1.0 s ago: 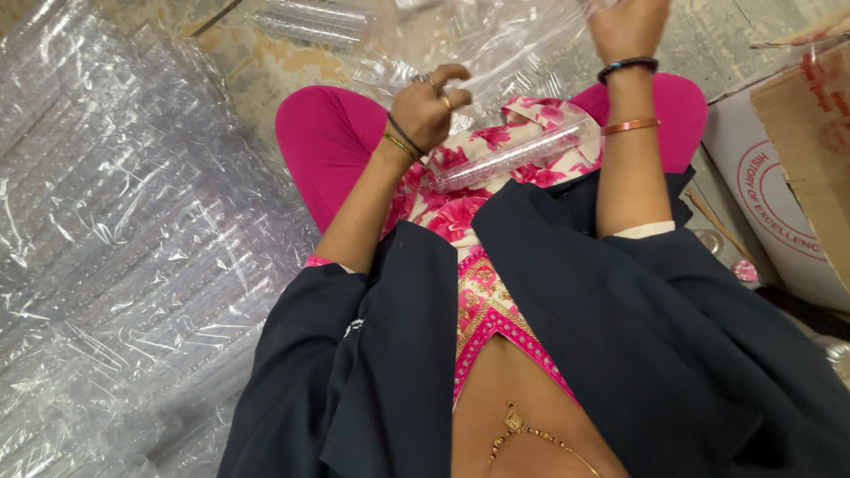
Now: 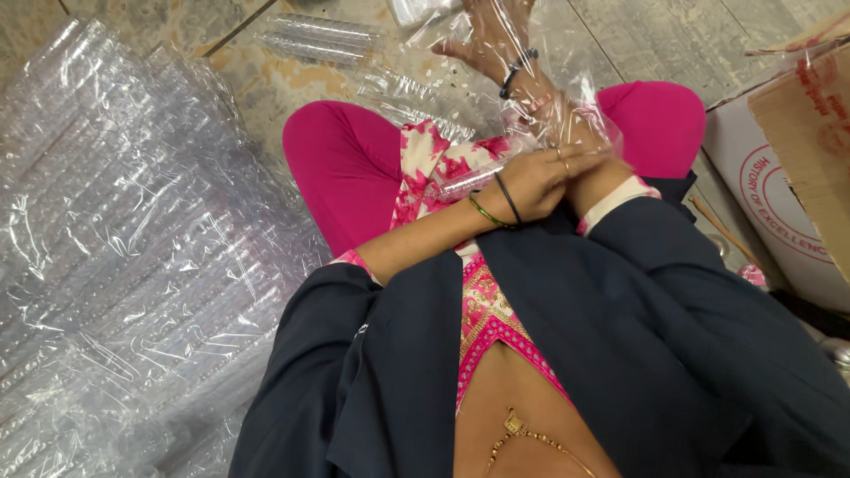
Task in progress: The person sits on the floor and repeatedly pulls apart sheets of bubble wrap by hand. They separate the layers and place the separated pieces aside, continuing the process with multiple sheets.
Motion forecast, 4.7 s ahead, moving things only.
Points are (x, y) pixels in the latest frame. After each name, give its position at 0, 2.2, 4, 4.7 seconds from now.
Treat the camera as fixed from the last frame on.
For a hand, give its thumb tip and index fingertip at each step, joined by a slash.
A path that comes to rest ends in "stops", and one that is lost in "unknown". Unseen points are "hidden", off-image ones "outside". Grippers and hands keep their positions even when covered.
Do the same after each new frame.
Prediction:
long clear plastic stack: (475, 181) (490, 110) (473, 76) (476, 73)
clear plastic bag: (547, 100) (529, 93) stops
left hand: (560, 180)/(607, 153) (450, 138)/(426, 110) (428, 128)/(440, 120) (411, 101)/(382, 81)

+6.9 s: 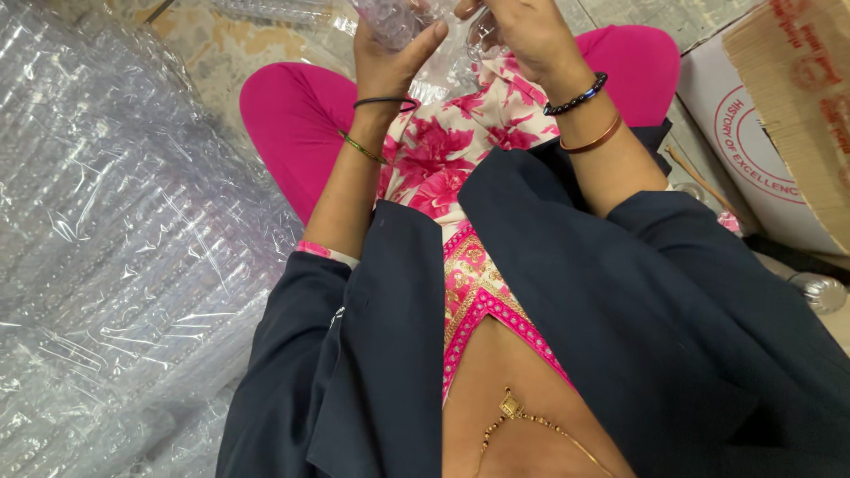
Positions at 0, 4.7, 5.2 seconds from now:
long clear plastic stack: (394, 19) (444, 48) (427, 51)
left hand: (440, 30)/(417, 9) (435, 87)/(409, 61) (368, 44)/(413, 48)
right hand: outside/(467, 7) outside (466, 39)/(508, 1)

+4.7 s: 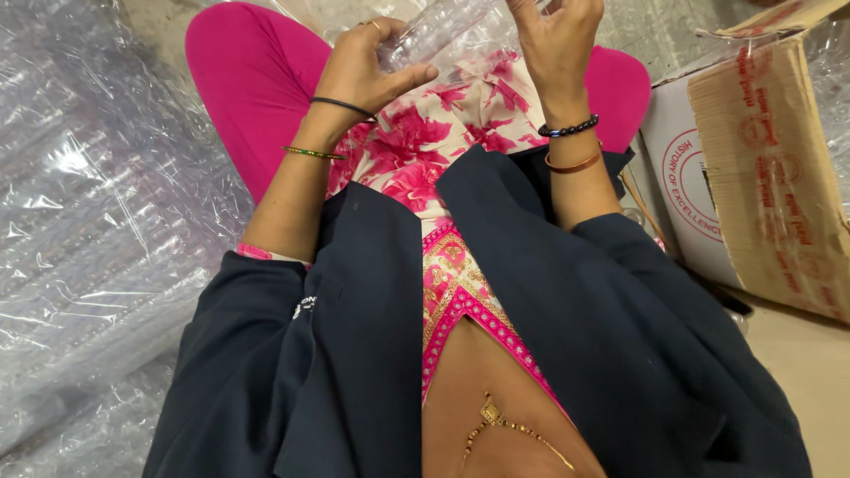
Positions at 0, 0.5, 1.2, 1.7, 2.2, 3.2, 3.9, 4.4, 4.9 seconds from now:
long clear plastic stack: (445, 29) (427, 29) outside (454, 9) (468, 8) hidden hidden hidden hidden
clear plastic bag: hidden hidden (468, 12) (468, 12) outside (467, 36) (461, 9) stops
short clear plastic stack: hidden hidden hidden hidden hidden hidden hidden (591, 16) outside
left hand: (431, 70)/(405, 34) (367, 6)/(410, 22) outside outside outside (461, 122)/(494, 93) unknown
right hand: outside (470, 25)/outside (459, 37)/(481, 1) (432, 71)/(446, 42) (483, 111)/(499, 64) (418, 101)/(413, 72) (540, 53)/(549, 53) (578, 18)/(576, 28) (538, 7)/(547, 11)

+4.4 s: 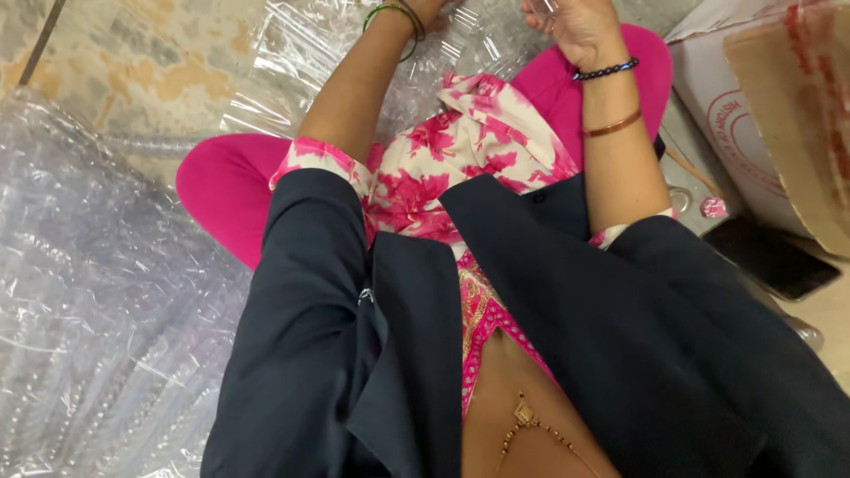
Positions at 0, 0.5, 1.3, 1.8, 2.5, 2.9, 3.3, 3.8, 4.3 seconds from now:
short clear plastic stack: (542, 7) (466, 19) (444, 114) (441, 175) (410, 170) (435, 171) (440, 172) (444, 166) (436, 193)
right hand: outside (483, 16)/(495, 11) (488, 65)/(472, 49) (451, 152)/(427, 117) (445, 122)/(431, 119) (438, 160)/(428, 117) (473, 38)/outside outside (444, 63)/(426, 46)

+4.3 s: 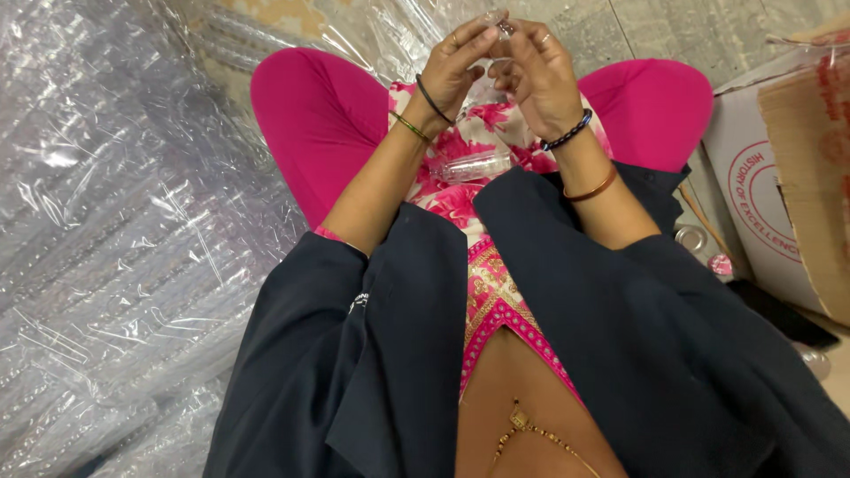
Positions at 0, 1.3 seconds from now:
short clear plastic stack: (471, 167) (484, 154)
clear plastic stack: (499, 33) (559, 120)
left hand: (487, 36)/(499, 20) (497, 174)/(497, 138)
right hand: (518, 44)/(505, 32) (543, 126)/(548, 121)

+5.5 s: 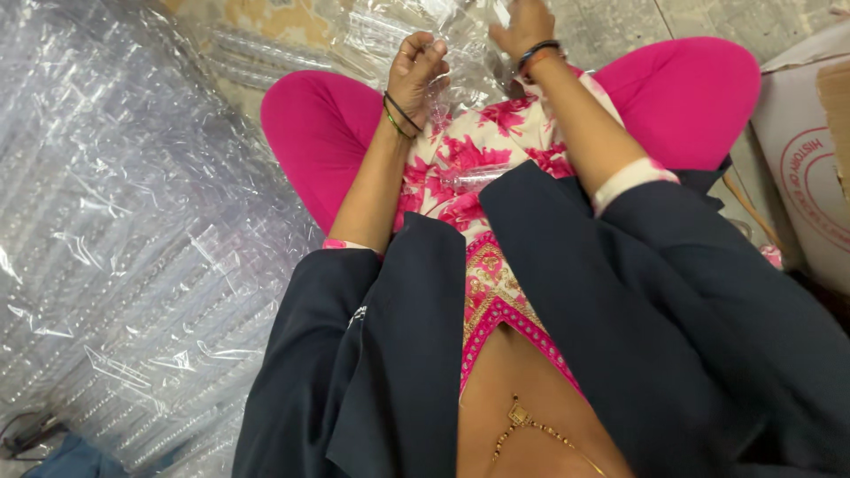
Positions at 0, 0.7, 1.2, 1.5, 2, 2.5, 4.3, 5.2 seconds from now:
clear plastic stack: (499, 13) (548, 1) (543, 21) (561, 18) (451, 62) (480, 41) (486, 71) (547, 70)
left hand: (437, 46)/(429, 39) outside outside outside/(511, 1) (442, 8)/(448, 8) (484, 45)/(462, 13) (483, 32)/(469, 0) unknown
right hand: (488, 15)/outside (570, 20)/outside (567, 46)/(568, 13) (567, 38)/(566, 20) (506, 50)/(522, 44) (521, 47)/(526, 35) (489, 107)/(495, 50) (527, 96)/(538, 66)

